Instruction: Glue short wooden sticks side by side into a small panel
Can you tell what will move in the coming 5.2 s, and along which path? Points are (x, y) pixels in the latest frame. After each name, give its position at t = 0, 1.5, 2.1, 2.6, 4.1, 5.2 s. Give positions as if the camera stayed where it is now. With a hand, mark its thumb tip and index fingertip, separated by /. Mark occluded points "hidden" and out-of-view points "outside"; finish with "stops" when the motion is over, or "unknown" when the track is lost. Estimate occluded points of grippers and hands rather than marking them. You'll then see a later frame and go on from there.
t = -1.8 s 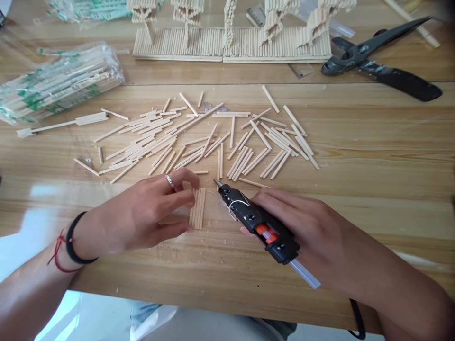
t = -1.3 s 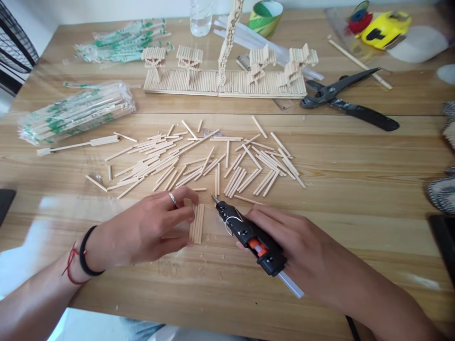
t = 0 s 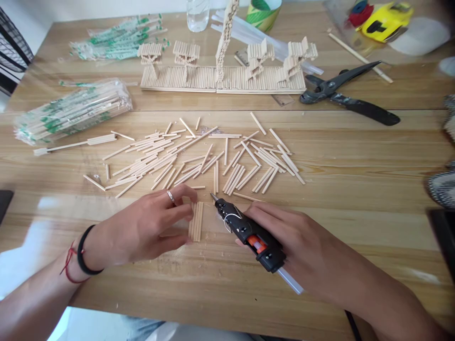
right hand: (253, 229)/(226, 221) (258, 236)/(242, 239) (258, 235)/(234, 231) (260, 233)/(231, 226) (257, 234)/(243, 238) (261, 235)/(242, 237)

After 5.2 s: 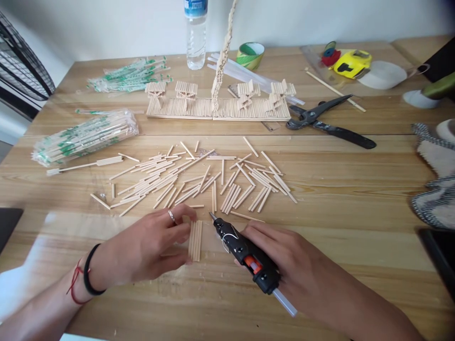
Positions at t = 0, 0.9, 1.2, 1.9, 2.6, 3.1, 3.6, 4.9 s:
right hand: (259, 255)/(241, 257) (258, 253)/(238, 254) (258, 252)/(237, 254) (260, 251)/(237, 255) (256, 255)/(245, 263) stops

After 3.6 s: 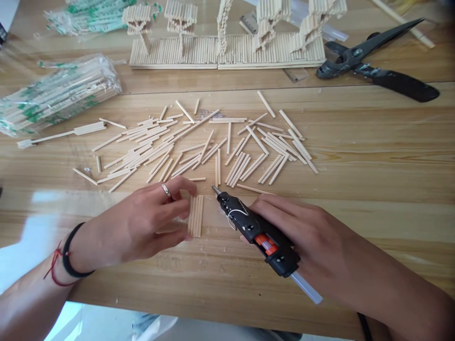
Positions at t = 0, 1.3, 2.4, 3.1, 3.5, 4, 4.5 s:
black hot glue gun: (257, 233) (256, 233) (250, 226) stops
left hand: (190, 226)/(185, 226) (189, 225)/(186, 227) (183, 227)/(176, 223) stops
right hand: (266, 230)/(250, 236) (266, 228)/(252, 238) (254, 226)/(224, 215) (258, 226)/(227, 215) (259, 227)/(228, 218) (259, 226)/(219, 200) (255, 226)/(225, 214)

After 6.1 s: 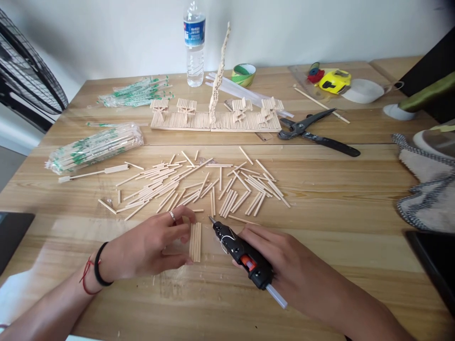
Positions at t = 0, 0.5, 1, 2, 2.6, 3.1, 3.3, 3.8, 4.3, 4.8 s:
right hand: (256, 257)/(237, 258) (253, 253)/(222, 241) (255, 253)/(231, 252) (252, 253)/(228, 251) (254, 252)/(228, 249) (253, 251)/(222, 236) (255, 251)/(222, 235) (257, 255)/(233, 253) (259, 258)/(239, 259) (257, 257)/(245, 265)

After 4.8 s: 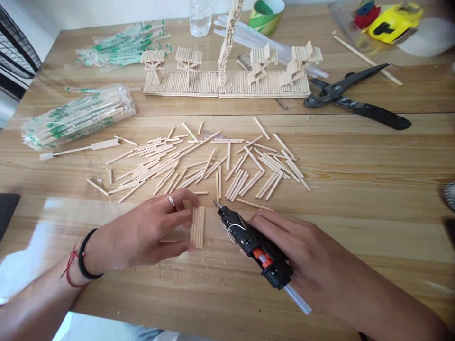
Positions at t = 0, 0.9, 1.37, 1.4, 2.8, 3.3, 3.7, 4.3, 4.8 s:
left hand: (190, 237)/(193, 236) (189, 238)/(195, 235) (189, 238)/(192, 235) (189, 238)/(192, 235) (191, 238)/(196, 235) (190, 238)/(196, 232) (188, 239)/(201, 229) stops
right hand: (266, 244)/(252, 252) (262, 241)/(243, 247) (260, 240)/(236, 241) (260, 240)/(237, 242) (265, 244)/(248, 249) (265, 242)/(240, 243) (264, 244)/(244, 244) stops

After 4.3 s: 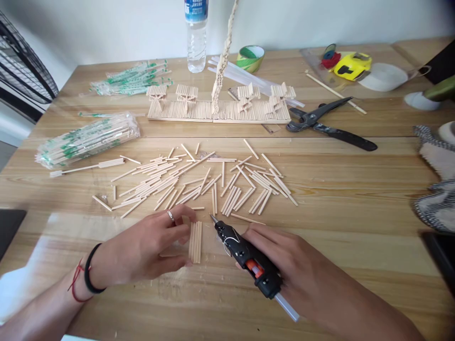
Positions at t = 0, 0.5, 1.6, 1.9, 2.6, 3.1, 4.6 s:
left hand: (187, 254)/(200, 244) (187, 253)/(199, 246) (188, 253)/(190, 250) (188, 251)/(189, 250) (190, 252)/(191, 249) stops
right hand: (259, 258)/(243, 261) (258, 257)/(241, 260) (256, 254)/(225, 242) (260, 256)/(239, 259) (261, 260)/(246, 267) (260, 259)/(252, 269) (265, 262)/(246, 266)

